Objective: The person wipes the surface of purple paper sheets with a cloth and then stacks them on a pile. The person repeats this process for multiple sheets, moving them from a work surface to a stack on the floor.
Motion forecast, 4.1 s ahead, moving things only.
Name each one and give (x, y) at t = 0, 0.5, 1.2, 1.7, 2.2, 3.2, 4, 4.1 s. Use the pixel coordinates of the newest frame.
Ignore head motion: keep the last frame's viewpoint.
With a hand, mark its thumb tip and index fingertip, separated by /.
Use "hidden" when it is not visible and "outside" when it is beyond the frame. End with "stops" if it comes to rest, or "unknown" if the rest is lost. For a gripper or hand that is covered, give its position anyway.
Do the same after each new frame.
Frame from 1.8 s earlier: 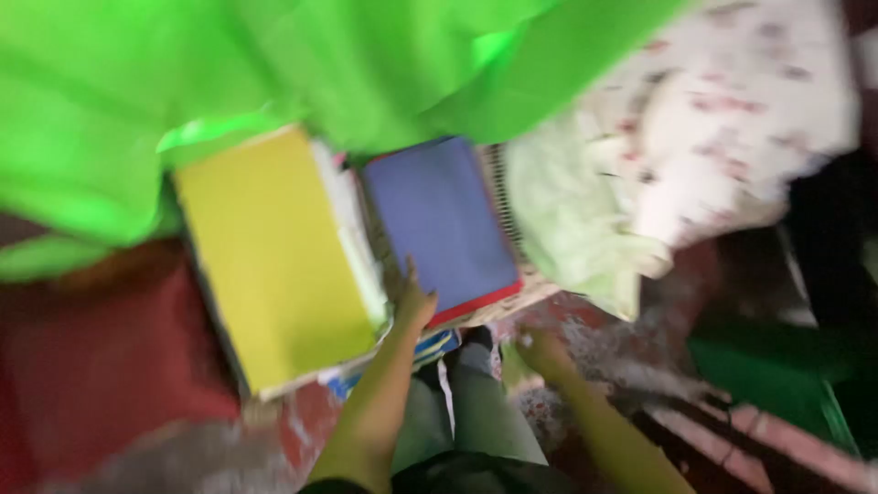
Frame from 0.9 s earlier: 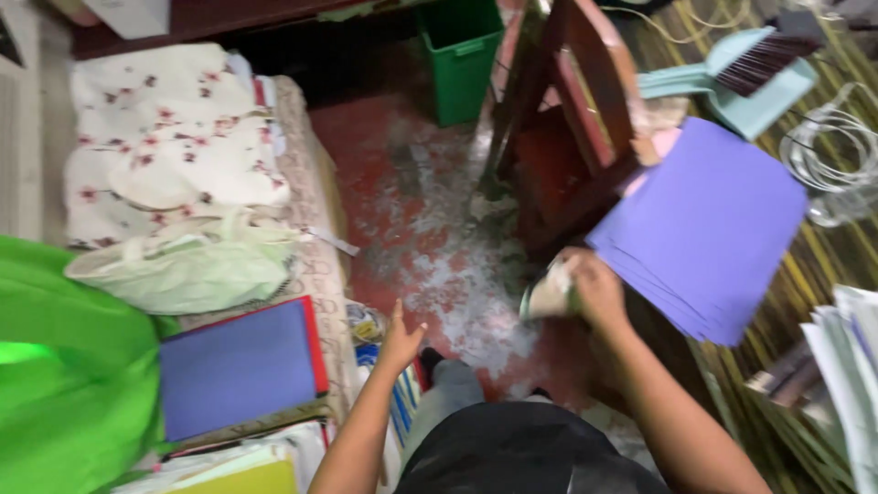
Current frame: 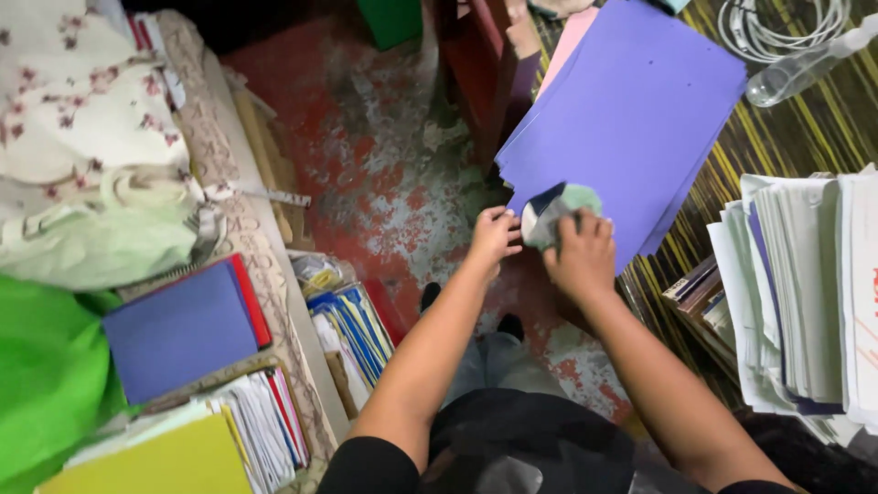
round patchwork cloth: (558, 214) (548, 237) (569, 194) (542, 191) (524, 200) (630, 155) (567, 164) (539, 175)
purple paper sheet: (628, 130) (629, 153) (580, 158) (567, 160) (573, 157) (555, 173) (563, 162) (566, 162)
left hand: (510, 211)/(501, 209) (526, 215)/(523, 213) (474, 205)/(465, 201) (475, 228)/(468, 216) (477, 228)/(470, 213) (467, 217)/(457, 199) (460, 205)/(443, 166) (462, 204)/(445, 166)
right hand: (555, 250)/(565, 224) (551, 244)/(562, 224) (559, 187)/(592, 147) (524, 180)/(548, 158) (490, 217)/(498, 175) (604, 150)/(619, 129) (533, 193)/(544, 154) (513, 208)/(515, 170)

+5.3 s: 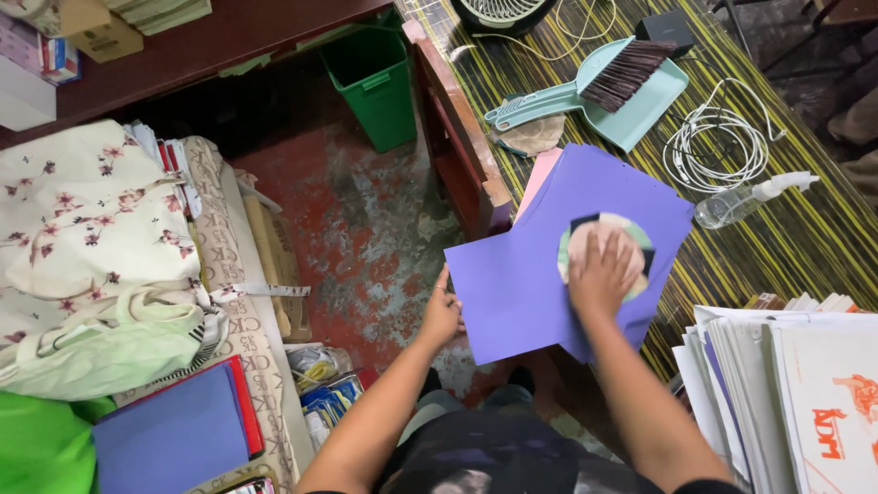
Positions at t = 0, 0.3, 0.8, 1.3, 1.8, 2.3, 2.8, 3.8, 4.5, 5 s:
round patchwork cloth: (604, 252) (509, 282) (593, 282) (564, 252) (522, 297) (619, 277) (533, 269) (597, 278) (577, 279) (640, 297)
purple paper sheet: (549, 288) (553, 290) (547, 293) (547, 296) (550, 301) (544, 297) (547, 297) (542, 309) (541, 315) (536, 318)
left hand: (459, 303)/(444, 267) (458, 303)/(446, 270) (459, 305)/(447, 273) (457, 307)/(445, 275) (456, 306)/(446, 275) (454, 305)/(452, 286) (452, 304)/(453, 290) (451, 305)/(454, 293) (448, 306)/(451, 296) (441, 306)/(444, 298)
right hand: (575, 260)/(592, 233) (487, 307)/(483, 274) (565, 287)/(584, 256) (544, 269)/(547, 238) (499, 323)/(498, 286) (586, 282)/(613, 255) (513, 289)/(512, 258) (566, 284)/(585, 258) (563, 290)/(566, 265) (644, 303)/(655, 292)

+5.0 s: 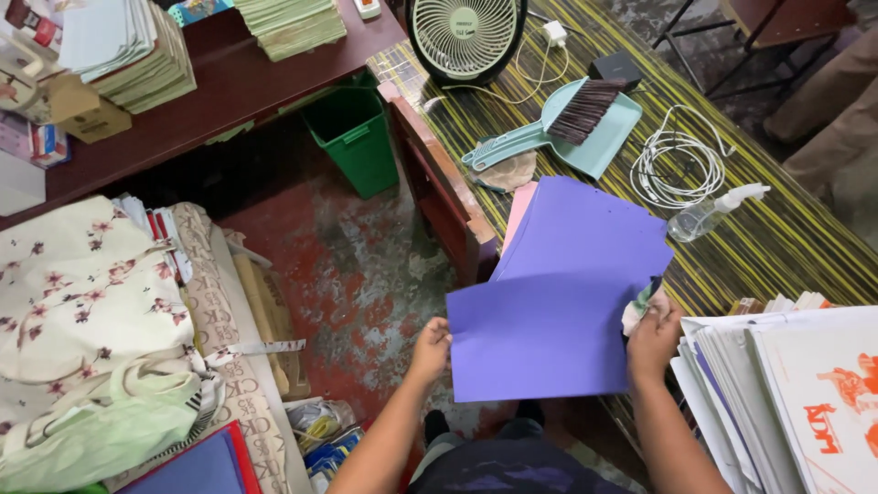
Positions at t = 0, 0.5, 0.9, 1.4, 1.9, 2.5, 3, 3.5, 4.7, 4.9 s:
round patchwork cloth: (643, 306) (619, 305) (836, 275) (506, 320) (650, 261) (638, 244) (597, 278) (625, 284) hidden hidden
purple paper sheet: (543, 338) (531, 333) (721, 239) (574, 303) (594, 303) (546, 339) (537, 342) (523, 363) outside outside
left hand: (449, 336)/(451, 328) (430, 337)/(430, 327) (508, 341)/(509, 322) (513, 329)/(505, 302) (535, 330)/(511, 257) (498, 328)/(497, 311) (493, 330)/(491, 315) (486, 343)/(486, 328) outside outside
right hand: (648, 312)/(657, 299) (601, 312)/(613, 295) (806, 268)/(817, 250) (533, 339)/(517, 313) (647, 274)/(628, 250) (632, 248)/(649, 230) (567, 291)/(580, 261) (600, 281)/(610, 265) outside outside

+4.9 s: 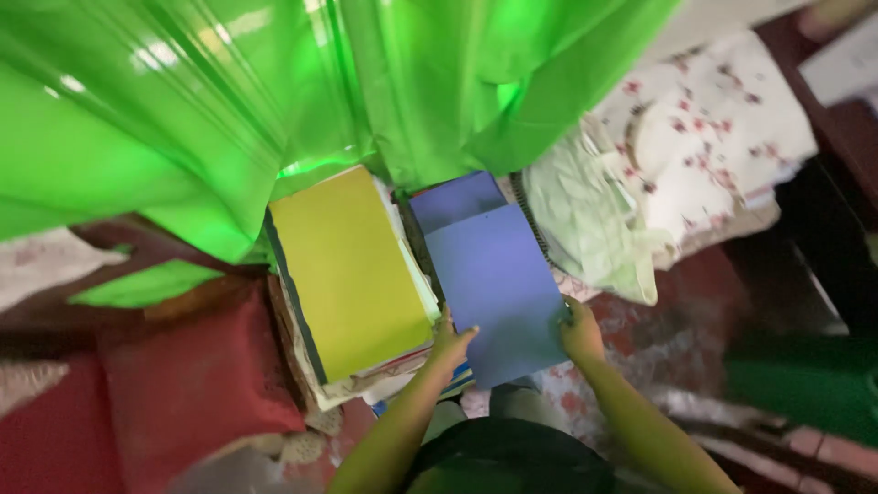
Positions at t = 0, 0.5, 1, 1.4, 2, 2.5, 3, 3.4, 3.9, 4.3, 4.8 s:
purple paper sheet: (499, 295) (471, 211) (490, 214) (669, 305) stops
left hand: (480, 327)/(446, 304) (465, 269)/(438, 274) (457, 274)/(438, 280) (499, 281)/(481, 267) (612, 388)/(610, 377) outside outside outside outside outside outside
right hand: (562, 323)/(562, 296) (523, 281)/(527, 257) (531, 304)/(529, 290) (592, 413)/(596, 406) outside outside outside outside outside outside outside

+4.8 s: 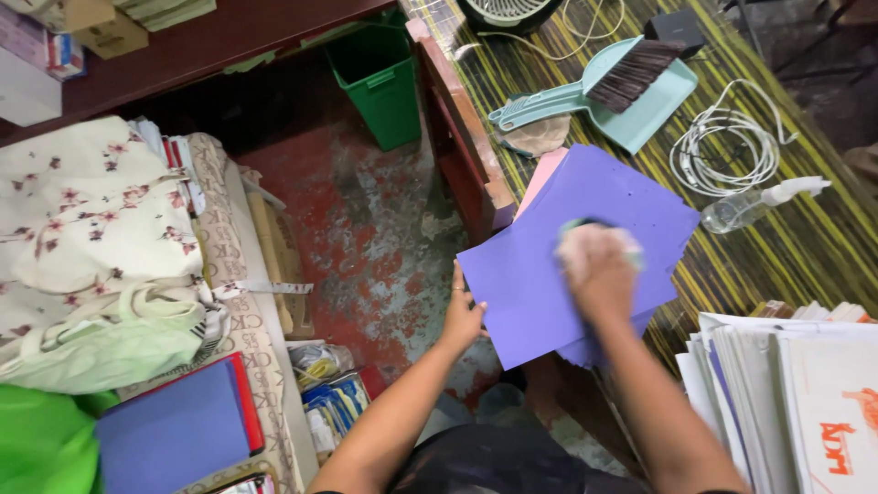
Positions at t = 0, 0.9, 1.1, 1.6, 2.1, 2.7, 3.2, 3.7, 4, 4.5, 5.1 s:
round patchwork cloth: (597, 250) (560, 245) (522, 275) (565, 242) (642, 254) (578, 276) (626, 255) (569, 301) (625, 268) (632, 269) hidden
purple paper sheet: (562, 285) (577, 278) (577, 278) (572, 276) (565, 283) (570, 281) (569, 284) (583, 294) (571, 301) (423, 364) (218, 470)
left hand: (486, 304)/(453, 262) (488, 306)/(462, 264) (490, 305)/(463, 264) (486, 306)/(460, 264) (483, 306)/(459, 262) (486, 306)/(462, 263) (484, 308)/(462, 265) (493, 313)/(477, 269) (490, 325)/(481, 275) (356, 421)/(336, 390) outside
right hand: (570, 267)/(585, 237) (533, 257)/(551, 231) (503, 308)/(506, 270) (544, 255)/(561, 226) (611, 258)/(638, 239) (548, 284)/(561, 251) (594, 256)/(615, 232) (540, 322)/(548, 291) (595, 260)/(618, 240) (587, 267)/(616, 245) (314, 432)/(325, 412)

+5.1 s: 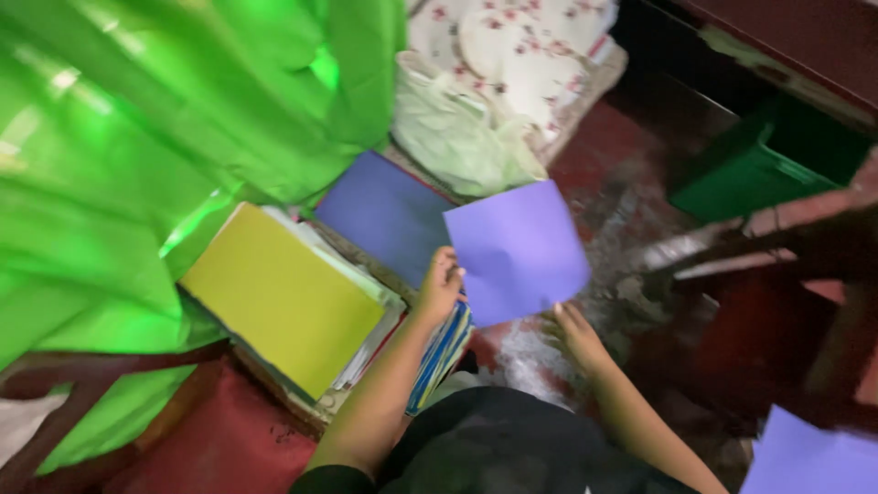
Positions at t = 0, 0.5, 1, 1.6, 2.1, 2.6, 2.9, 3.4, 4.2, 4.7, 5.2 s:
round patchwork cloth: hidden hidden hidden hidden hidden outside outside (838, 446) (775, 398) (834, 412) (864, 425)
purple paper sheet: (517, 252) (424, 168) (373, 218) (361, 215) (399, 183) stops
purple paper sheet: (809, 460) (809, 460) (809, 460) (809, 460) (809, 460) (809, 460) (809, 460) (790, 424) (818, 440) (812, 439) (867, 472)
left hand: (459, 271)/(458, 256) (365, 261)/(318, 241) (414, 282)/(387, 282) (405, 269)/(382, 275) (418, 272)/(392, 264) (499, 276)/(490, 249) (567, 307)/(560, 287) (676, 390)/(670, 366) (679, 389)/(676, 371) (672, 394)/(673, 380) (699, 400)/(685, 383)
right hand: (560, 304)/(559, 299) (480, 224)/(476, 207) (421, 202)/(407, 186) (409, 213)/(399, 193) (513, 285)/(514, 273) (627, 368)/(634, 353) (769, 431)/(799, 430) (764, 414)/(815, 418) (717, 400)/(741, 380) (775, 399)/(808, 392) (794, 408)/(846, 405)

